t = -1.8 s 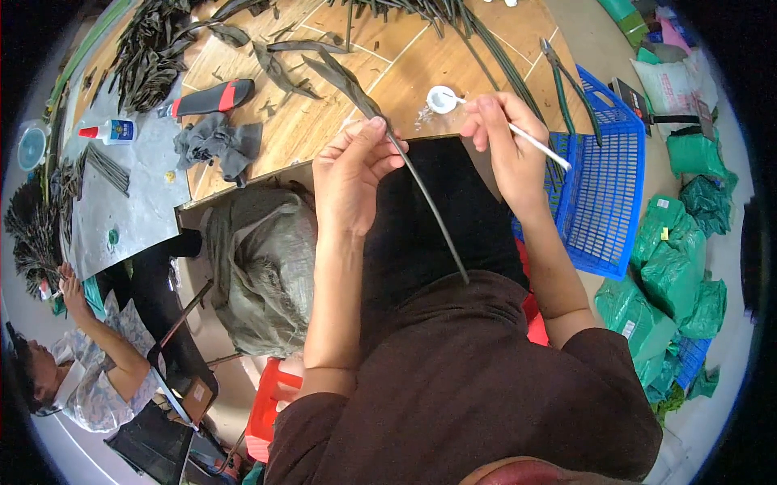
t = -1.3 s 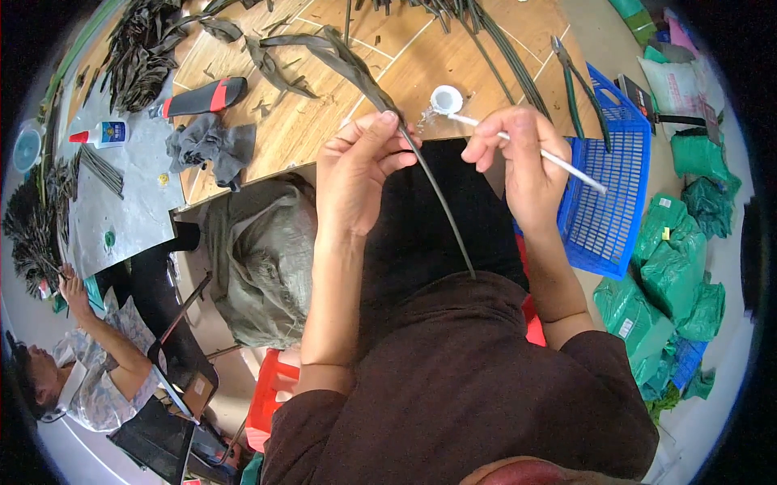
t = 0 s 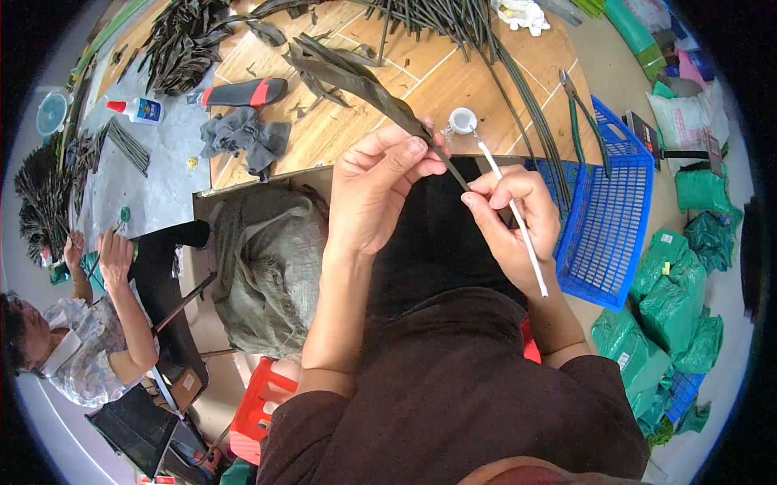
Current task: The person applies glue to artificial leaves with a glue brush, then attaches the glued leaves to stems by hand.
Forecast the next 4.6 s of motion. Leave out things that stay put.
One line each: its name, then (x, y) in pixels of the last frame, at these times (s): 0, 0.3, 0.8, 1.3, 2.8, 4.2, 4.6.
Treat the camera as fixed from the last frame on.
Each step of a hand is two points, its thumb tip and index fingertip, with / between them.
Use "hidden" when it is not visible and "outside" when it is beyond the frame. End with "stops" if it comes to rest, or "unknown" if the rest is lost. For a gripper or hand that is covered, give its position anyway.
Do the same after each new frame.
white glue brush: (515, 215) (512, 226) (521, 240) (530, 246) outside (625, 187) (491, 125)
dark stem with several leaves: (435, 148) (424, 161) (423, 175) (365, 125) hidden hidden hidden
dark olive artificial leaf: (313, 85) (313, 85) (313, 85) (313, 85) (313, 85) (284, 13) (353, 111)
left hand: (411, 140)/(425, 133) (406, 158)/(420, 153) (404, 173)/(414, 165) (379, 135)/(374, 133) (340, 84)/(340, 75) (266, 20)/(280, 26) (330, 132)/(357, 138)
right hand: (468, 202)/(495, 199) (461, 211)/(491, 212) (465, 223)/(497, 224) (477, 217)/(510, 225) outside (624, 164)/(600, 159) (436, 112)/(456, 104)

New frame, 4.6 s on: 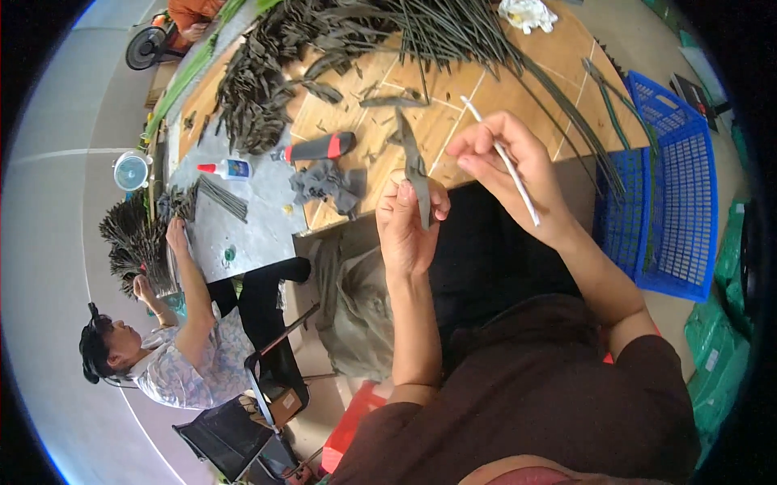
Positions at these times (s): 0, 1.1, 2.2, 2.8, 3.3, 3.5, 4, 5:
white glue brush: (505, 158) (548, 145) (550, 214) (551, 205) (544, 205) (544, 205) (584, 163) (547, 162)
thin dark green stem: (559, 126) hidden (477, 188) (471, 183) (477, 184) (480, 181) (482, 185) (488, 181)
dark olive artificial leaf: (414, 164) (438, 170) (427, 151) (414, 153) (424, 147) (428, 143) (438, 147) (449, 143)
left hand: (401, 185)/(420, 185) (455, 188)/(455, 188) (438, 153)/(445, 155) (409, 156)/(430, 154) (441, 159)/(436, 143) (443, 155)/(440, 146) (449, 153)/(448, 152) (457, 150)/(459, 151)
right hand: (465, 159)/(478, 149) (517, 146)/(530, 138) (524, 215)/(539, 212) (532, 208)/(539, 204) (525, 205)/(533, 202) (525, 208)/(531, 202) (566, 146)/(543, 143) (535, 150)/(526, 163)

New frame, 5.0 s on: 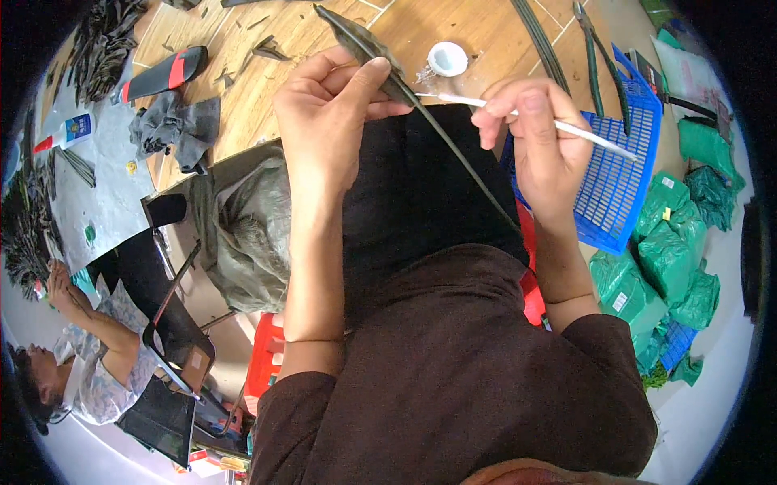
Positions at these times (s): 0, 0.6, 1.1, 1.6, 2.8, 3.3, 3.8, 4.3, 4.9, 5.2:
white glue brush: (540, 120) (525, 135) (523, 143) (534, 157) (527, 176) (501, 184) (505, 172) (510, 169) (493, 166) (493, 163)
thin dark green stem: (431, 121) (434, 128) (440, 132) (442, 138) (465, 146) (451, 149) (450, 141) (452, 143) (440, 138) (441, 136)
dark olive artificial leaf: (367, 48) (368, 52) (367, 50) (367, 52) (405, 67) (407, 60) (405, 57) (402, 57) (391, 57) (393, 50)
left hand: (379, 61)/(381, 62) (379, 64)/(382, 70) (382, 65)/(384, 71) (381, 68)/(388, 69) (436, 131)/(434, 87) (440, 124)/(429, 75) (419, 101)/(428, 84) (423, 116)/(427, 89) (417, 106)/(418, 78) (418, 103)/(423, 79)
right hand: (526, 96)/(499, 107) (508, 117)/(480, 123) (507, 123)/(480, 129) (518, 141)/(492, 142) (471, 171)/(510, 166) (453, 171)/(485, 176) (456, 161)/(486, 165) (457, 162)/(487, 157) (441, 159)/(468, 157) (442, 155)/(469, 153)

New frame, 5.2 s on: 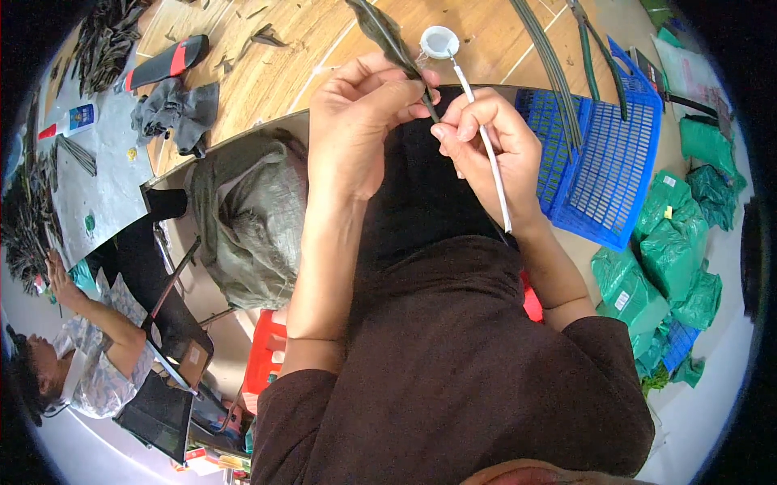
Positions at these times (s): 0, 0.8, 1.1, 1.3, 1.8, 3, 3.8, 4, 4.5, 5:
white glue brush: (488, 143) (506, 132) (567, 97) (540, 67) (550, 92) (549, 114) (553, 115) (539, 100) (546, 68) (544, 86)
thin dark green stem: (435, 116) (428, 112) (416, 103) (416, 104) (420, 105) (435, 116) (446, 122) (444, 120) (428, 111) (431, 111)
dark olive artificial leaf: (385, 34) (376, 23) (363, 22) (360, 22) (370, 28) (385, 32) (392, 30) (389, 30) (373, 34) (378, 32)
left hand: (411, 84)/(416, 61) (409, 72)/(405, 61) (391, 58)/(384, 50) (383, 55)/(377, 47) (393, 57)/(385, 49) (409, 71)/(398, 55) (413, 70)/(411, 57) (416, 69)/(415, 57) (395, 61)/(391, 52) (398, 60)/(390, 50)
right hand: (437, 136)/(463, 133) (466, 119)/(472, 113) (537, 65)/(494, 57) (505, 42)/(465, 46) (539, 65)/(485, 74) (532, 92)/(486, 100) (541, 101)/(491, 106) (557, 83)/(497, 87) (517, 43)/(483, 46) (532, 60)/(487, 68)

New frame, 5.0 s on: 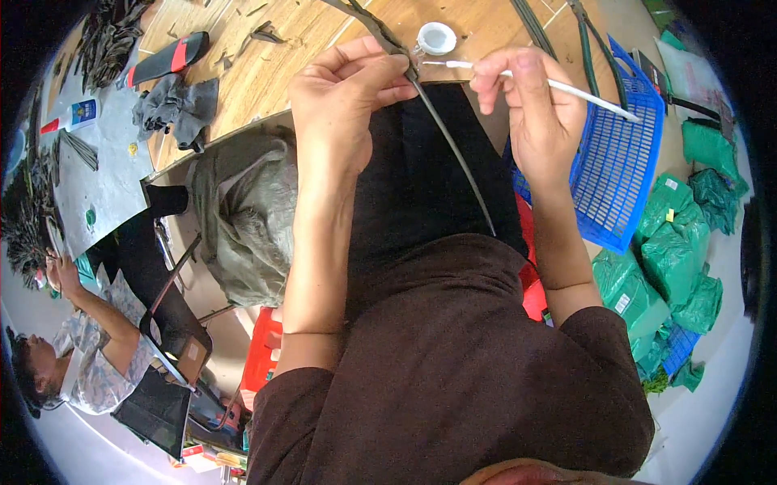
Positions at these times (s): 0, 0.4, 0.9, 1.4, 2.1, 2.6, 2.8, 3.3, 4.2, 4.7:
white glue brush: (543, 81) (539, 87) (556, 96) (545, 100) (565, 126) (567, 140) (561, 140) (578, 157) (523, 146) (533, 154)
thin dark green stem: (430, 107) (435, 110) (434, 110) (439, 113) (447, 116) (459, 115) (460, 115) (458, 115) (447, 112) (453, 113)
dark olive artificial leaf: (376, 28) (382, 29) (380, 28) (381, 25) (382, 21) (393, 22) (394, 22) (390, 22) (383, 15) (383, 11)
right hand: (530, 56)/(485, 63) (522, 64)/(478, 74) (550, 74)/(499, 79) (533, 78)/(487, 88) (564, 109)/(508, 97) (549, 116)/(505, 107) (537, 115)/(498, 106) (545, 132)/(518, 111) (458, 130)/(488, 114) (468, 142)/(499, 125)

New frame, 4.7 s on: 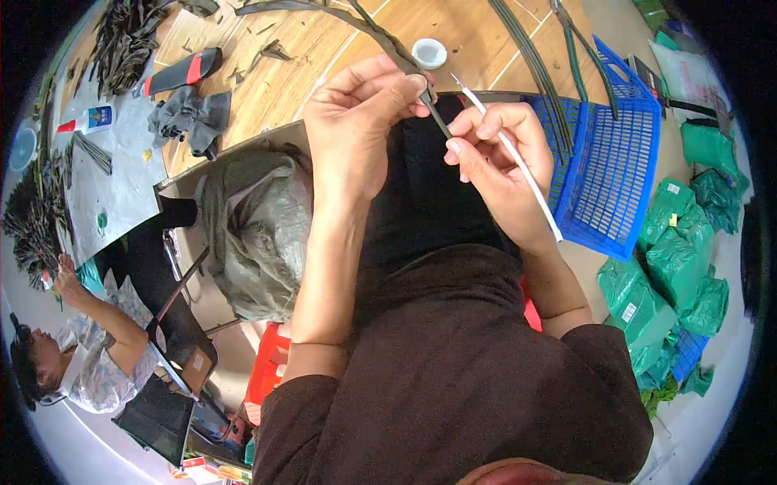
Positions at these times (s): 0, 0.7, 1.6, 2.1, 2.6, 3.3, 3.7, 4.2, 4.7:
white glue brush: (515, 154) (498, 166) (491, 159) (481, 158) (568, 140) (587, 145) (580, 154) (493, 153) (490, 172)
thin dark green stem: (439, 121) (419, 120) (403, 101) (402, 109) (494, 37) (534, 58) (515, 61) (398, 68) (409, 113)
dark olive artificial leaf: (374, 34) (330, 25) (317, 46) (293, 51) outside outside outside outside (349, 45)
dark olive artificial leaf: (277, 6) (277, 6) (277, 6) (277, 6) (277, 6) outside outside (261, 66) (337, 92)
left hand: (412, 81)/(404, 65) (385, 83)/(383, 73) (391, 115)/(382, 67) (392, 99)/(382, 89) (322, 16)/outside outside (224, 2)/outside (266, 92)/(263, 79) (364, 103)/(343, 85)
right hand: (455, 147)/(482, 130) (433, 147)/(466, 131) (426, 131)/(466, 121) (423, 137)/(456, 128) (508, 95)/(543, 94) (545, 102)/(572, 106) (528, 101)/(559, 103) (432, 117)/(459, 110) (430, 149)/(459, 134)

